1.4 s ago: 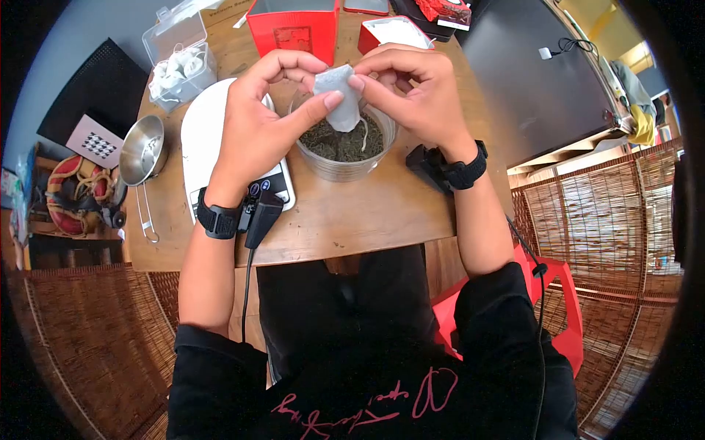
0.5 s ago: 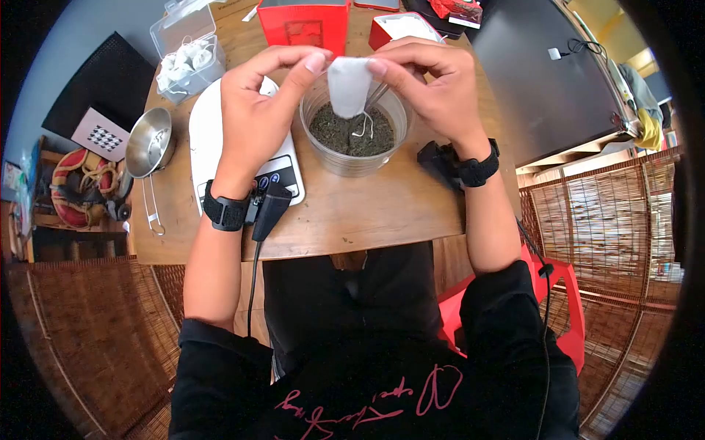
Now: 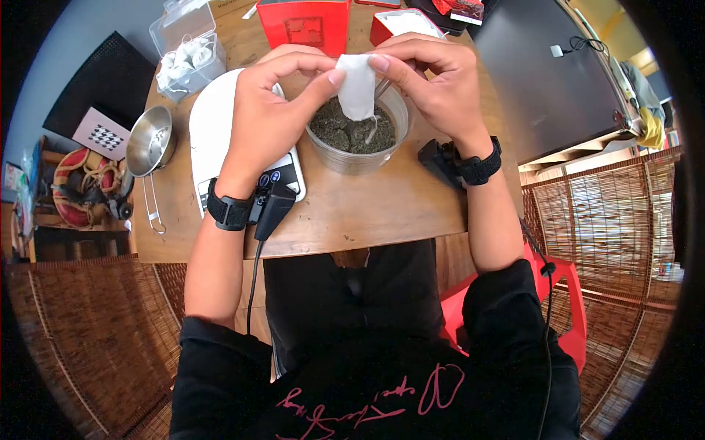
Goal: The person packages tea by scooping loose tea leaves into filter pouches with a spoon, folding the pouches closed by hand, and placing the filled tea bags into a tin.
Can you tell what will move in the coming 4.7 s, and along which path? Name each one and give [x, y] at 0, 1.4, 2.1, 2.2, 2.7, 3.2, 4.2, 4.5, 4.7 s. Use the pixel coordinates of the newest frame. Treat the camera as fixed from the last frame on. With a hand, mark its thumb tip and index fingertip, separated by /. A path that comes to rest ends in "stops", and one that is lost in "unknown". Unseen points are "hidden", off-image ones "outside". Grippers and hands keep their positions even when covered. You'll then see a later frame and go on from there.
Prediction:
white filter pouch with drawstring: [356, 87] [357, 81] [349, 79] [352, 75] [354, 67] [354, 72] [415, 5] [406, 25] [407, 25]
left hand: [334, 76]/[331, 64] [330, 74]/[329, 61] [329, 73]/[328, 60] [330, 73]/[329, 59] [318, 67]/[310, 60] [334, 81]/[330, 60] [326, 71]/[321, 59] [335, 81]/[329, 62] [335, 82]/[331, 62]
right hand: [373, 62]/[370, 56] [377, 74]/[382, 67] [365, 80]/[367, 60] [365, 75]/[366, 60] [374, 65]/[372, 51] [374, 64]/[368, 50] [433, 20]/[432, 11] [423, 29]/[426, 25] [427, 30]/[431, 20]

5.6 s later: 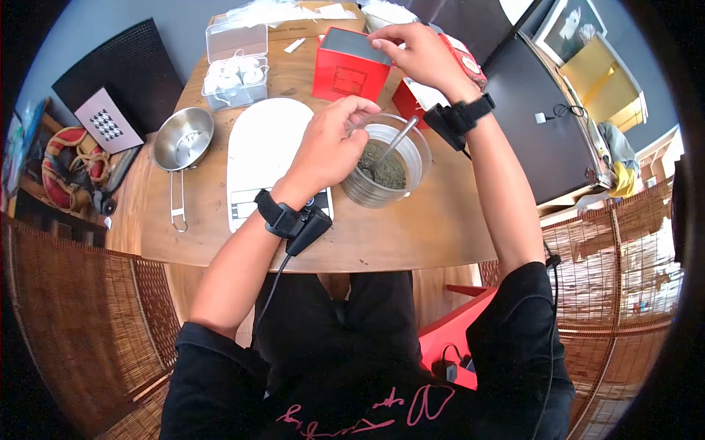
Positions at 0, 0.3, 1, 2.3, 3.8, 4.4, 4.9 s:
white filter pouch with drawstring: hidden hidden hidden [395, 41] [399, 226] [388, 226] [394, 229]
left hand: [358, 131]/[375, 109] [357, 131]/[374, 111] [356, 130]/[373, 112] [367, 127]/[375, 108] [383, 216]/[381, 209] [364, 214]/[362, 210] [372, 221]/[367, 216]
right hand: [377, 43]/[374, 38] [350, 59]/[349, 57] [359, 86]/[362, 77] [410, 38]/[404, 36] [410, 242]/[417, 221] [407, 236]/[415, 223] [418, 226]/[421, 218]

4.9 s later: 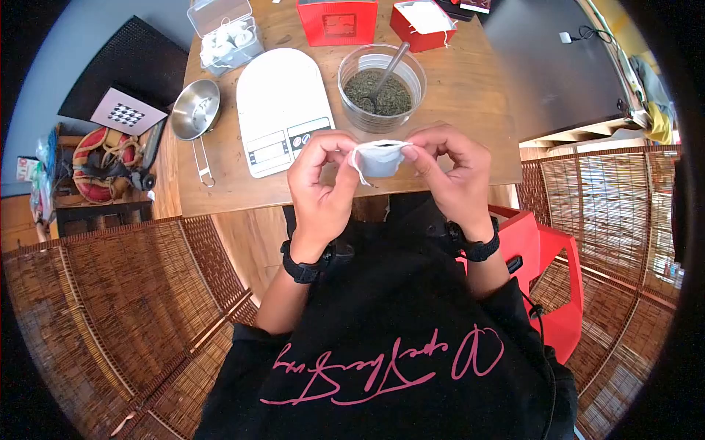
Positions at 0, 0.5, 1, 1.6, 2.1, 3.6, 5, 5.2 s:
white filter pouch with drawstring: [380, 158] [381, 156] [382, 144] [416, 108] [451, 21] [403, 34] [395, 64] [396, 66]
left hand: [358, 153]/[354, 148] [359, 152]/[354, 144] [387, 168]/[376, 143] [392, 152]/[385, 120] [354, 149]/[349, 127] [343, 147]/[341, 136] stops
right hand: [403, 154]/[406, 146] [410, 151]/[411, 143] [406, 154]/[406, 132] [425, 136]/[414, 117] [479, 34]/[476, 18] [423, 29]/[421, 13] [407, 57]/[417, 50] [410, 56]/[415, 48]

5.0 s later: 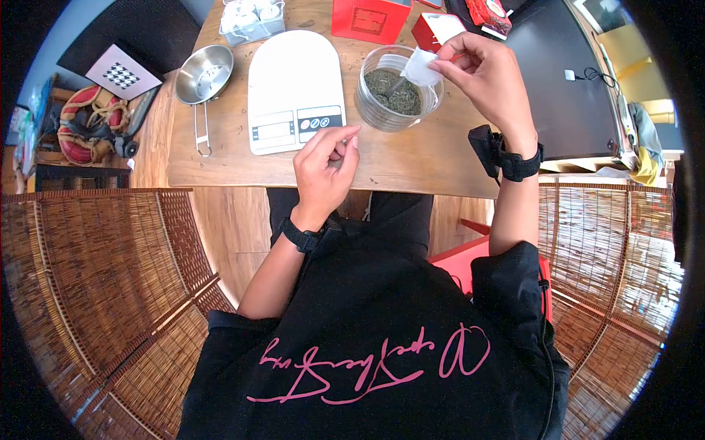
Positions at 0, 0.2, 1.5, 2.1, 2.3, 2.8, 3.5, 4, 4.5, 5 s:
white filter pouch with drawstring: [422, 68] [423, 70] [419, 80] [421, 67] [418, 74] [427, 63] [446, 29] [443, 34] hidden hidden
right hand: [436, 64]/[446, 60] [438, 64]/[443, 58] [442, 70]/[442, 53] [444, 66]/[442, 48] [443, 66]/[443, 47] [456, 56]/[454, 41] [455, 30]/[464, 29] [445, 42]/[450, 45] outside [363, 25]/[356, 21]

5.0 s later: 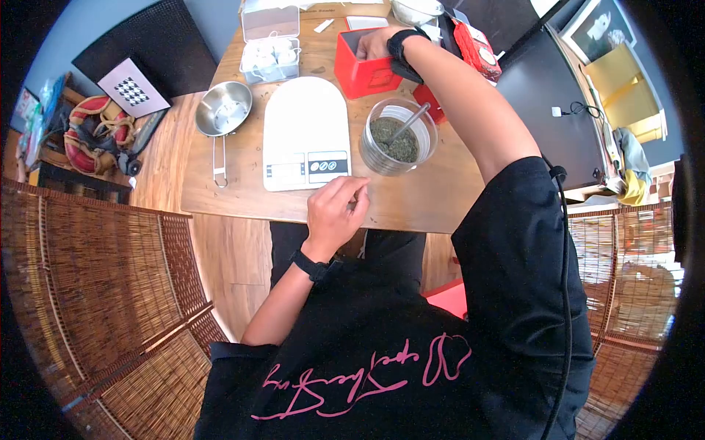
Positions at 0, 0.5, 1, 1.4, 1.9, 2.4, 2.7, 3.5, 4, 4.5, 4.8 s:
white filter pouch with drawstring: hidden hidden hidden hidden [410, 38] [413, 181] [409, 200] [404, 194] [404, 191] [405, 198] [405, 203]
large red square tin: [368, 66] [369, 67] [375, 68] [377, 68] [383, 69] stops
left hand: [361, 188]/[364, 180] [362, 189]/[365, 183] [362, 188]/[365, 182] [363, 189]/[366, 183] [364, 189]/[367, 183] [379, 191]/[378, 176] [399, 197]/[400, 184] [390, 186]/[388, 181] [389, 187]/[388, 183] [393, 192]/[390, 189] [392, 194]/[390, 190]
right hand: [369, 75]/[362, 70] [379, 65]/[376, 57] [387, 64]/[384, 57] [379, 60]/[380, 56] [410, 33]/[410, 38] [424, 185]/[417, 167] [415, 206]/[411, 191] [423, 196]/[426, 191] [432, 196]/[435, 186] [427, 200]/[428, 194] [425, 207]/[427, 199]

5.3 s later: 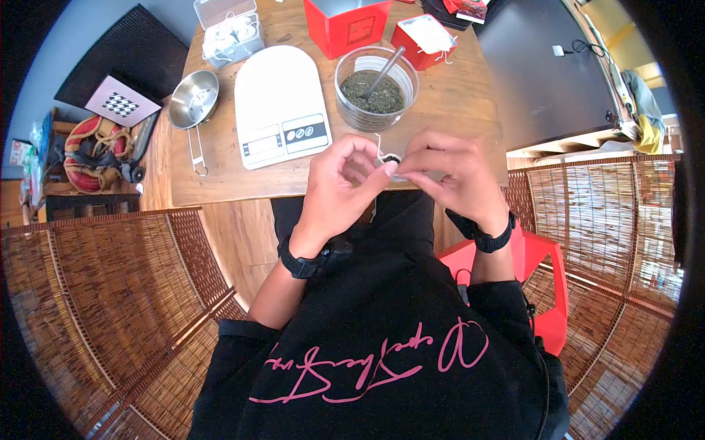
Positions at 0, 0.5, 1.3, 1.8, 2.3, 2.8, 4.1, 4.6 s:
white filter pouch with drawstring: [391, 167] [393, 184] [382, 181] [381, 184] [390, 191] [390, 190] [402, 122] [461, 100]
left hand: [386, 165]/[377, 157] [372, 173]/[370, 167] [368, 178]/[364, 173] [366, 181]/[369, 170] [375, 181]/[371, 172] [372, 182]/[372, 176] [375, 104]/[375, 104] [375, 135]/[368, 119]
right hand: [409, 177]/[406, 169] [405, 183]/[401, 176] [400, 186]/[401, 178] [398, 183]/[397, 176] [395, 187]/[392, 180] [396, 183]/[391, 175] [419, 129]/[399, 121] [474, 117]/[462, 108]

